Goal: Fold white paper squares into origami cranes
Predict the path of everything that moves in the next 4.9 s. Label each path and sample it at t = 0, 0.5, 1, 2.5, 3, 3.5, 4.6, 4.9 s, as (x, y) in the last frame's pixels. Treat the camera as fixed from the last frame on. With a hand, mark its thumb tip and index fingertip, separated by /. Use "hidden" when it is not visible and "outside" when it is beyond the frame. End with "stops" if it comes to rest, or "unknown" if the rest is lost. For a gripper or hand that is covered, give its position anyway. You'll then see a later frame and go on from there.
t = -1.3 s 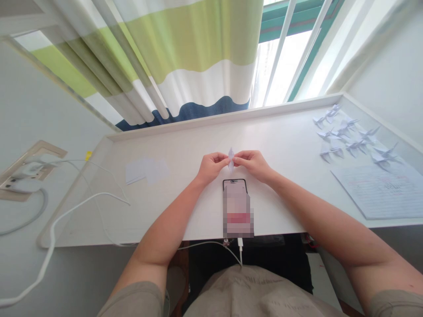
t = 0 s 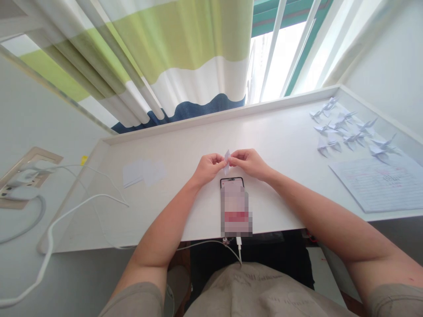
partly folded white paper crane: (227, 161) (227, 161) (225, 156) (227, 156) (229, 151) stops
left hand: (232, 161)/(225, 165) (232, 161)/(227, 166) (229, 156)/(221, 157) (230, 155)/(226, 159) (230, 155)/(228, 156) stops
right hand: (226, 160)/(229, 164) (226, 158)/(228, 163) (226, 159)/(227, 160) (226, 161)/(228, 160) (227, 158)/(229, 156) (226, 156)/(227, 155) (227, 155)/(225, 152) (227, 155)/(224, 152)

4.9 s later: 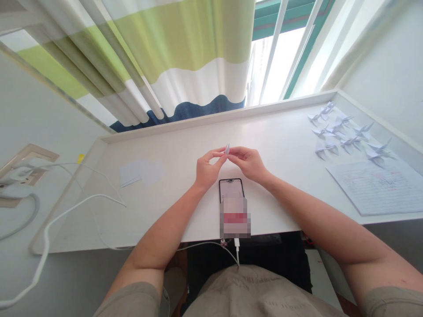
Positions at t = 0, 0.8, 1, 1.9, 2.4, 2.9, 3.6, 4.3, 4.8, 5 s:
right hand: (227, 156)/(224, 153) (224, 156)/(226, 155) (225, 155)/(228, 156) (226, 157)/(228, 158) (227, 157)/(230, 152) (228, 156)/(230, 159) stops

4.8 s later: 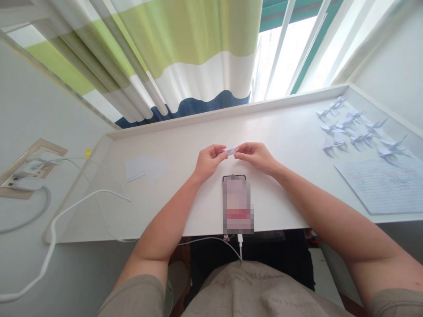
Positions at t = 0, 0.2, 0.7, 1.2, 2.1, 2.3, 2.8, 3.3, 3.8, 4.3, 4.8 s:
left hand: (231, 154)/(226, 149) (233, 154)/(227, 151) (233, 153)/(227, 151) (228, 156)/(229, 151) (234, 160)/(232, 154) (233, 161)/(232, 154) (234, 162)/(233, 155) (233, 158)/(229, 153) (232, 156)/(228, 150) (233, 156)/(229, 151) (233, 157)/(228, 146)
right hand: (233, 155)/(234, 154) (232, 154)/(235, 157) (234, 151)/(238, 153) (235, 153)/(237, 154) (237, 156)/(239, 159) (236, 157)/(239, 159) (239, 157)/(240, 161) (233, 155)/(238, 161) (234, 155)/(238, 161) (231, 158)/(237, 163) (231, 158)/(232, 161)

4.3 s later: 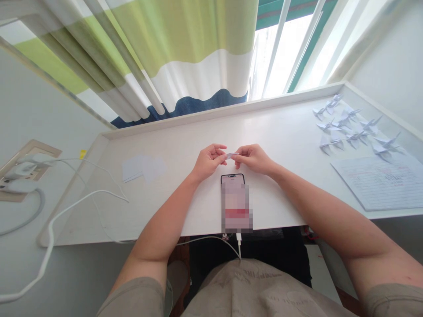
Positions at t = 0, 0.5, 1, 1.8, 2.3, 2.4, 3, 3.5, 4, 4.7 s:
left hand: (231, 156)/(227, 150) (230, 157)/(225, 145) (231, 151)/(227, 156) (235, 156)/(233, 160) (236, 155)/(233, 160) (235, 154)/(232, 160) (235, 157)/(233, 155) (232, 153)/(230, 149) stops
right hand: (229, 157)/(234, 162) (228, 157)/(230, 160) (225, 156)/(232, 158) (231, 151)/(225, 143) (229, 152)/(228, 152) (228, 155)/(229, 155) (232, 155)/(225, 153) (229, 153)/(223, 156) (230, 153)/(227, 155) (231, 151)/(234, 143)

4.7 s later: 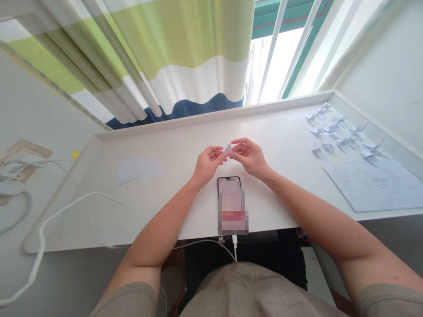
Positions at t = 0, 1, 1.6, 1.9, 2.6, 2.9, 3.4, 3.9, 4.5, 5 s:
left hand: (229, 154)/(226, 152) (230, 155)/(231, 156) (226, 153)/(228, 155) (227, 152)/(228, 154) (225, 149)/(220, 149) (228, 151)/(218, 145) (230, 151)/(220, 147) (227, 152)/(221, 149) (233, 157)/(225, 149) (234, 160)/(228, 150)
right hand: (228, 154)/(231, 146) (225, 152)/(225, 150) (227, 150)/(227, 152) (225, 152)/(227, 153) (226, 152)/(230, 149) (227, 153)/(231, 147) (227, 154)/(223, 148) (228, 154)/(225, 156) (229, 157)/(224, 148) (232, 156)/(230, 151)

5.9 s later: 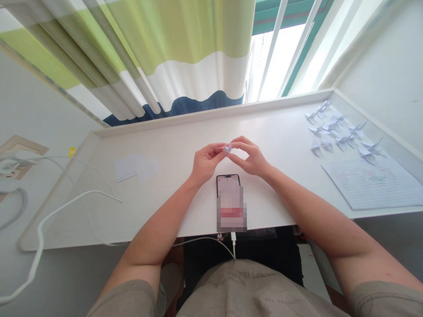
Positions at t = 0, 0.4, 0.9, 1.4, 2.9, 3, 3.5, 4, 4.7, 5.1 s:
partly folded white paper crane: (227, 149) (228, 150) (229, 152) (228, 151) (232, 151) (231, 151) (227, 153) (230, 153) (230, 156) (231, 158)
left hand: (230, 153)/(226, 147) (229, 153)/(226, 152) (230, 155)/(227, 153) (229, 152)/(227, 155) (230, 156)/(231, 158) (229, 155)/(229, 156) (229, 153)/(227, 155) (232, 154)/(228, 156) (234, 156)/(229, 158) (235, 158)/(231, 160)
right hand: (229, 155)/(224, 150) (226, 156)/(227, 160) (227, 153)/(229, 158) (226, 153)/(231, 159) (235, 149)/(234, 151) (235, 150)/(233, 150) (228, 154)/(229, 154) (228, 154)/(230, 155) (229, 156)/(229, 157) (229, 158)/(229, 157)

